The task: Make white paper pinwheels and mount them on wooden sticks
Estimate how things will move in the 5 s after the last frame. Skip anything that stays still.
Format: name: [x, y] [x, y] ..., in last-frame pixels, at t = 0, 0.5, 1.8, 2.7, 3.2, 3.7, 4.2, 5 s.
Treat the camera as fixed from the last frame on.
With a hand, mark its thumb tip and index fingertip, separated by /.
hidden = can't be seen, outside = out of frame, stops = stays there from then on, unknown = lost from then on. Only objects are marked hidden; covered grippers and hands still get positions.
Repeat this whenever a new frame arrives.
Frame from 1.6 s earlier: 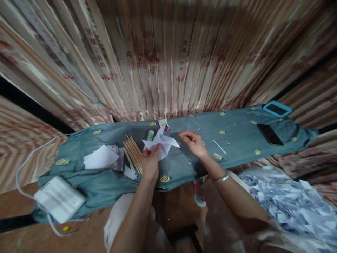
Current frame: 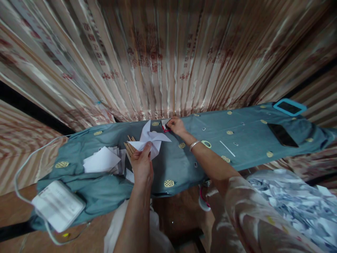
white paper pinwheel: [150, 140] [151, 140] [167, 142] [179, 150] stops
left hand: [153, 142]/[148, 141] [154, 141]/[149, 141] [169, 144]/[164, 145] [183, 150]/[179, 149] stops
right hand: [168, 124]/[167, 126] [173, 129]/[173, 130] [185, 154]/[183, 158] [185, 152]/[184, 152] stops

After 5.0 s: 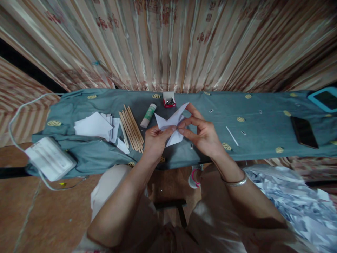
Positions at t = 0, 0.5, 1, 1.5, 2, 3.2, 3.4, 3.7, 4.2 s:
right hand: [177, 130]/[178, 130] [178, 130]/[179, 130] [178, 131]/[178, 130] [178, 131]/[178, 130] [179, 131]/[178, 130] [178, 130]/[178, 130] [178, 129]/[178, 129] [178, 129]/[179, 127] [178, 131]/[177, 123]

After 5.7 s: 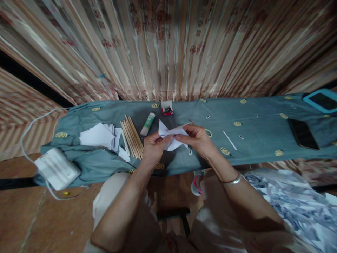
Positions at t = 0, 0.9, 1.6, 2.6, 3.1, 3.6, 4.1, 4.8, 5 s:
white paper pinwheel: [173, 136] [172, 135] [170, 134] [177, 127] [181, 125] [182, 126] [183, 127] [186, 144] [180, 161]
small metal thumbtack: [174, 136] [173, 136] [171, 135] [178, 127] [182, 126] [183, 127] [185, 126] [187, 143] hidden
wooden stick: hidden hidden hidden hidden hidden hidden [135, 131] [167, 166] [173, 173]
left hand: [177, 137]/[172, 134] [176, 138]/[171, 137] [173, 136]/[170, 134] [136, 126]/[139, 126] [138, 135]/[136, 131] [137, 135]/[135, 130] [136, 135]/[135, 131] [170, 167]/[168, 165] [175, 176]/[175, 175]
right hand: [174, 138]/[176, 136] [173, 137]/[172, 133] [170, 136]/[170, 133] [180, 128]/[178, 126] [184, 127]/[182, 126] [185, 127]/[183, 126] [186, 128]/[184, 125] [189, 146]/[185, 141] [182, 160]/[181, 158]

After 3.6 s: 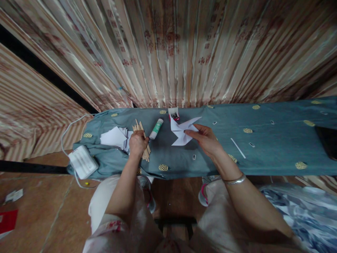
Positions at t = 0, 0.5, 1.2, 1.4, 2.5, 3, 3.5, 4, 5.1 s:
white paper pinwheel: [183, 131] [184, 131] [186, 147] [181, 164] [178, 159] [177, 159] [177, 158] [177, 156] [175, 153]
small metal thumbtack: [184, 131] [185, 131] [187, 147] hidden hidden hidden hidden hidden hidden
wooden stick: hidden [144, 134] [169, 167] [175, 175] [178, 175] [178, 176] stops
left hand: [146, 137]/[144, 133] [145, 137]/[145, 134] [172, 168]/[171, 167] [177, 177]/[177, 177] [178, 176]/[179, 177] [178, 177]/[180, 179] [179, 177]/[180, 179] [179, 178]/[180, 178] [180, 181]/[178, 175]
right hand: [185, 132]/[185, 131] [186, 132]/[185, 130] [188, 149]/[187, 145] [183, 162]/[182, 160] [183, 158]/[179, 158] [183, 157]/[178, 157] [183, 157]/[178, 157] [178, 154]/[178, 156] [179, 154]/[180, 154]

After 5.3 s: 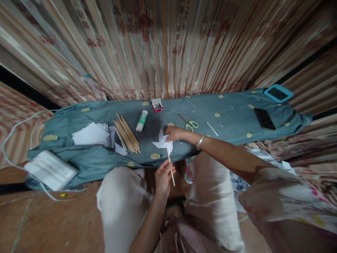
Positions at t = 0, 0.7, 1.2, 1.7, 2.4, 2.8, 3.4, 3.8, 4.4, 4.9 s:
white paper pinwheel: [165, 141] [167, 132] [170, 112] [176, 108] [174, 105] [174, 105] [174, 104] [174, 105] stops
small metal thumbtack: hidden [167, 132] [170, 112] [176, 108] [174, 105] [174, 105] [173, 104] [174, 105] stops
wooden stick: [170, 163] [170, 157] [169, 136] [171, 129] [169, 125] stops
left hand: [174, 164]/[170, 160] [175, 158]/[170, 154] [175, 136]/[170, 134] [175, 129]/[171, 128] [173, 126]/[169, 125] stops
right hand: [168, 142]/[168, 142] [165, 134]/[168, 133] [170, 113]/[171, 114] [184, 105]/[183, 110] [182, 109]/[182, 112] [179, 111]/[180, 114] [176, 113]/[176, 116] [190, 103]/[184, 110] [187, 105]/[186, 109] [185, 106]/[185, 112]

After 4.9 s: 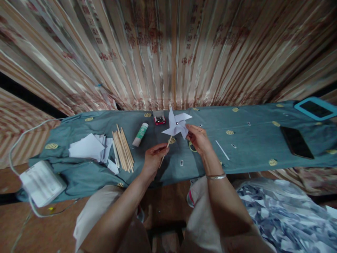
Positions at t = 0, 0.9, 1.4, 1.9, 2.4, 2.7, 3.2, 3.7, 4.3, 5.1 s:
white paper pinwheel: [177, 123] [174, 122] [174, 122] [173, 122] [173, 123] [175, 122] [172, 121] [170, 121] [171, 122] [168, 119]
small metal thumbtack: [177, 123] [174, 122] [174, 122] [173, 122] [173, 123] [175, 122] [172, 121] [171, 121] [171, 122] [168, 119]
right hand: [186, 125]/[187, 131] [181, 128]/[180, 131] [179, 129]/[179, 134] [178, 131]/[177, 135] [192, 123]/[192, 125] [186, 125]/[187, 128] [181, 129]/[182, 132] [177, 132]/[180, 135] [174, 135]/[177, 138] [180, 132]/[180, 138]

